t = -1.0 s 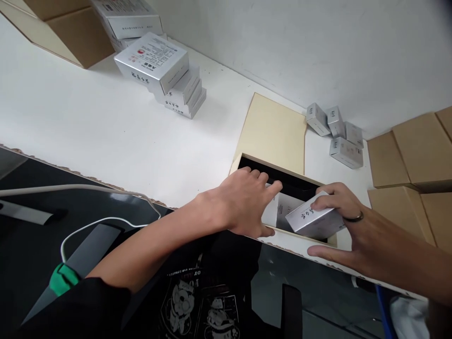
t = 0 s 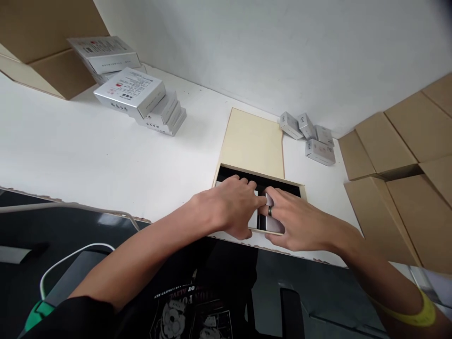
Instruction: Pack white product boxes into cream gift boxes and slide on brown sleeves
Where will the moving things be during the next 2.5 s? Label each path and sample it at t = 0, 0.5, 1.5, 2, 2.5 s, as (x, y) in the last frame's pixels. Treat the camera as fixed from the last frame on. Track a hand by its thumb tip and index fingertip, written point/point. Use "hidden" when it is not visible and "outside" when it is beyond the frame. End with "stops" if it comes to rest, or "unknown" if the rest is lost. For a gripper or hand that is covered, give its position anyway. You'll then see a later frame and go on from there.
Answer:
white product box: (249, 211) (249, 211) (249, 198) (248, 209) (244, 208)
left hand: (251, 236)/(257, 212) (252, 233)/(255, 203) (256, 216)/(270, 187) (244, 229)/(256, 206) (244, 232)/(256, 211)
right hand: (269, 235)/(283, 232) (265, 236)/(259, 220) (263, 235)/(254, 209) (262, 236)/(261, 215) (264, 235)/(275, 231)

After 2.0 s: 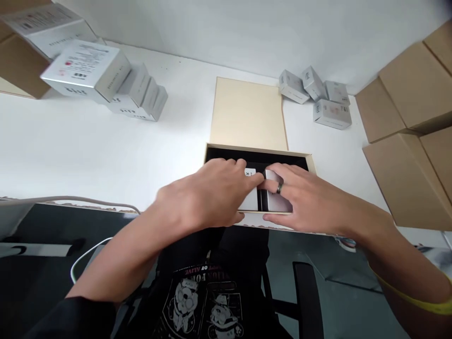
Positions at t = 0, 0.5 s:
right hand: (263, 217)/(261, 195) (265, 214)/(277, 209)

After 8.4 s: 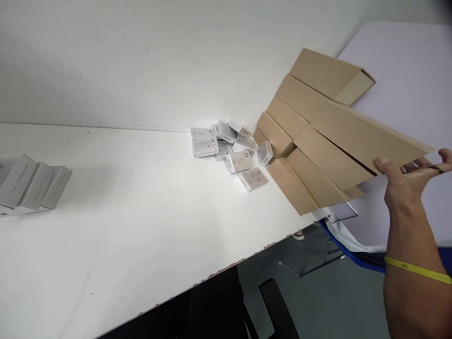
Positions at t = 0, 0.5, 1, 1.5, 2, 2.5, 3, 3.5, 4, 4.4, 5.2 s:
tan gift box with cream-lined lid: (367, 139) (379, 135) (253, 218) (191, 235) (193, 235) (184, 220) (192, 215) (189, 214) (183, 229) (195, 235) (183, 233)
right hand: (380, 160)/(435, 147) (358, 168)/(442, 145) (269, 255)/(291, 211) (225, 260)/(238, 234) (219, 263)/(243, 250) (215, 223)/(216, 206) (213, 301)/(211, 309) (189, 315)/(189, 298) (236, 252)/(235, 236) (227, 257)/(244, 241) (221, 262)/(220, 233)

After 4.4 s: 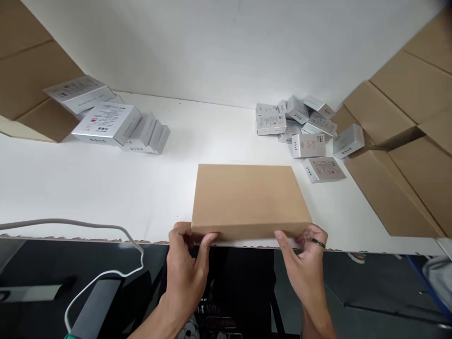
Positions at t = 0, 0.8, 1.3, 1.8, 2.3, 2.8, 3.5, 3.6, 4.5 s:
white product box: hidden (264, 187) (267, 188) (270, 190) (270, 198) (271, 204) (288, 181) (274, 182) (270, 195)
left hand: (208, 232)/(199, 231) (247, 226)/(233, 194) (241, 223)/(242, 180) (244, 222)/(248, 188) (246, 224)/(249, 185) (244, 227)/(247, 188) (246, 227)/(246, 190) (245, 226)/(244, 190) (246, 225)/(245, 186)
right hand: (278, 230)/(297, 225) (282, 229)/(291, 199) (257, 208)/(252, 175) (264, 212)/(252, 179) (261, 212)/(255, 188) (263, 214)/(253, 190) (279, 189)/(278, 157) (286, 175)/(303, 162) unknown

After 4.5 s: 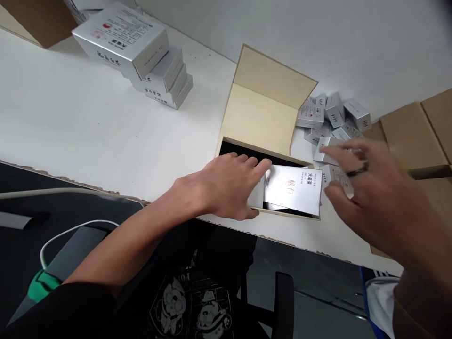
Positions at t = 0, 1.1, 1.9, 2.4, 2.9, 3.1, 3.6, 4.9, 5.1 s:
white product box: (294, 188) (294, 183) (304, 195) (325, 182) (296, 190) (288, 189) (287, 194) (293, 203) (293, 203)
left hand: (259, 211)/(265, 172) (261, 211)/(269, 162) (261, 213)/(268, 167) (259, 211)/(274, 149) (260, 212)/(274, 153) (262, 212)/(272, 157) (258, 212)/(267, 171) (264, 220)/(272, 181) (261, 214)/(274, 181)

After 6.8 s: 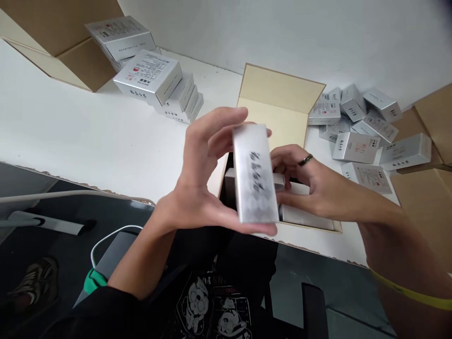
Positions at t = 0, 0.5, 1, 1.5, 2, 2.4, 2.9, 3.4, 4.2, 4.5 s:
white product box: (254, 174) (260, 200) (261, 192) (255, 171) (223, 182) (211, 187) (265, 193) (258, 198) stops
white product box: (261, 182) (268, 146) (266, 155) (262, 167) (258, 179) (252, 192) hidden hidden hidden hidden
left hand: (274, 227)/(248, 116) (263, 222)/(297, 169) (245, 194)/(295, 176) unknown
right hand: (270, 196)/(262, 163) (278, 152)/(289, 131) (253, 145)/(252, 143) (253, 170)/(244, 171) (268, 179)/(264, 141) (239, 173)/(237, 179) (359, 162)/(329, 154) (290, 228)/(279, 198) (283, 227)/(276, 199) (285, 226)/(283, 210)

